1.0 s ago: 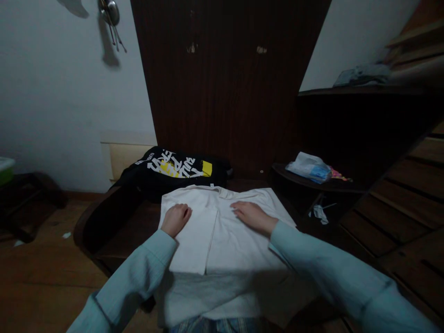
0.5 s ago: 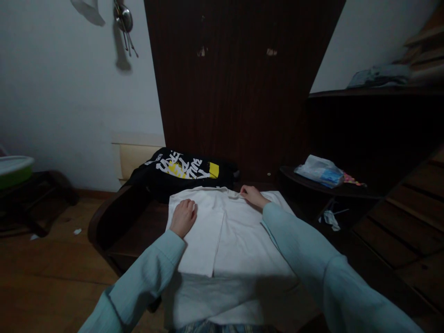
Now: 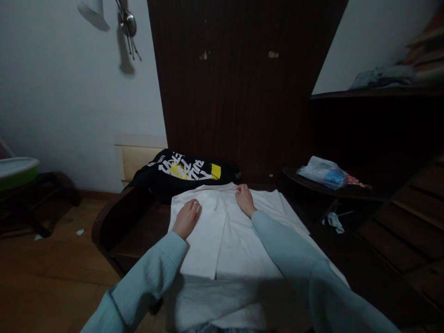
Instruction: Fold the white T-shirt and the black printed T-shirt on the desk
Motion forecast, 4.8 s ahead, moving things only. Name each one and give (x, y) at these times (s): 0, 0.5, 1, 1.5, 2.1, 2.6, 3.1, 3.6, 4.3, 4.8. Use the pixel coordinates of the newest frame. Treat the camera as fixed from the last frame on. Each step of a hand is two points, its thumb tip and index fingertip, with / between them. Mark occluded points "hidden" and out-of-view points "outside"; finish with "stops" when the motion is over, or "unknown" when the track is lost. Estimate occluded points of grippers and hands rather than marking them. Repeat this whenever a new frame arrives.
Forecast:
left hand: (199, 210)/(201, 206) (205, 200)/(207, 198) (205, 200)/(204, 191) (196, 195)/(198, 192) (196, 196)/(197, 194) (205, 204)/(207, 210) (209, 205)/(206, 212) stops
right hand: (238, 192)/(235, 189) (230, 196)/(226, 193) (224, 197)/(223, 192) (227, 198)/(224, 197) (230, 200)/(226, 200) (230, 200)/(226, 200) (265, 198)/(268, 194) (285, 202)/(286, 200) (291, 199)/(290, 199) (274, 209)/(271, 199)

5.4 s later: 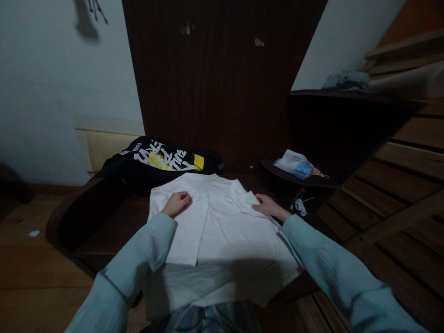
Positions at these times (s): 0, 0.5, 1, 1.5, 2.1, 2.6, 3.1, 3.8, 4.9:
right hand: (254, 208)/(252, 205) (257, 236)/(253, 230) (238, 214)/(235, 206) (256, 192)/(252, 192) (244, 188)/(244, 190) (244, 190)/(246, 192) (248, 187)/(247, 188) (281, 231)/(285, 230) (302, 243)/(305, 244)

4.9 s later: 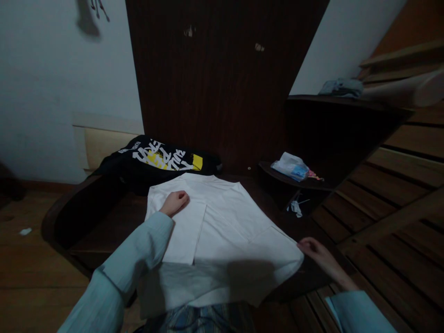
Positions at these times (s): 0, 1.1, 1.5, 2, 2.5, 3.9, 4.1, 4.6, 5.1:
left hand: (188, 197)/(187, 203) (195, 204)/(190, 204) (195, 204)/(190, 203) (196, 204)/(191, 204) (195, 207)/(193, 205) (194, 210)/(183, 197) (194, 209)/(183, 196) (197, 207)/(187, 195) (226, 213)/(226, 209)
right hand: (297, 243)/(300, 245) (222, 218)/(219, 208) (222, 221)/(217, 210) (222, 224)/(218, 213) (223, 228)/(218, 216) (218, 236)/(220, 220) (221, 220)/(220, 212) (227, 206)/(228, 197) (253, 198)/(252, 195)

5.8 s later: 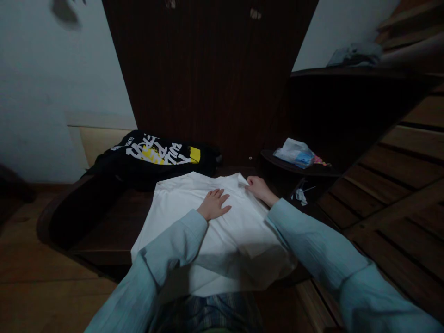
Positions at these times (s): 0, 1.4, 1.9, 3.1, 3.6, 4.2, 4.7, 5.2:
white T-shirt: (214, 235) (205, 236) (209, 236) (206, 241) (207, 241) (205, 243) (209, 236) (210, 239)
left hand: (230, 208)/(229, 197) (219, 196)/(223, 192) (217, 201)/(225, 187) (217, 194)/(218, 184) (218, 196)/(222, 192) (225, 202)/(223, 192) (214, 194)/(216, 187) (213, 195)/(219, 189)
right hand: (247, 189)/(249, 188) (261, 238)/(264, 237) (293, 251)/(301, 260) (234, 330)/(223, 300) (235, 329)/(224, 307) (233, 274)/(229, 268) (221, 183)/(218, 178) (229, 182)/(226, 179)

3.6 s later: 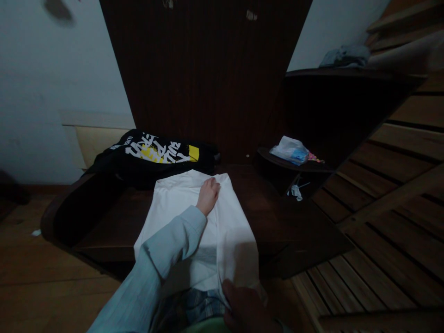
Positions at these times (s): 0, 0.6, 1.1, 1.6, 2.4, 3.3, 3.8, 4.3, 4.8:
left hand: (217, 193)/(220, 188) (224, 199)/(221, 189) (213, 191)/(215, 184) (212, 192)/(217, 186) (201, 185)/(199, 184) (173, 190)/(171, 183) (205, 203)/(208, 191) (201, 188)/(203, 182) (194, 177)/(192, 178)
right hand: (235, 315)/(224, 296) (232, 264)/(229, 259) (219, 180)/(216, 175) (228, 179)/(224, 176) (212, 185)/(207, 180) (203, 194)/(202, 191) (212, 181)/(209, 188) (206, 190)/(209, 190) (207, 190)/(211, 186)

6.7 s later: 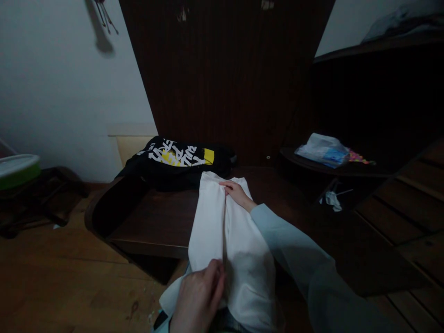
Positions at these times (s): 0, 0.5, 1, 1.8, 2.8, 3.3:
left hand: (220, 277)/(223, 276) (227, 298)/(237, 294) (235, 318)/(237, 312) (205, 186)/(203, 173) (207, 190)/(207, 181) (202, 191)/(206, 183)

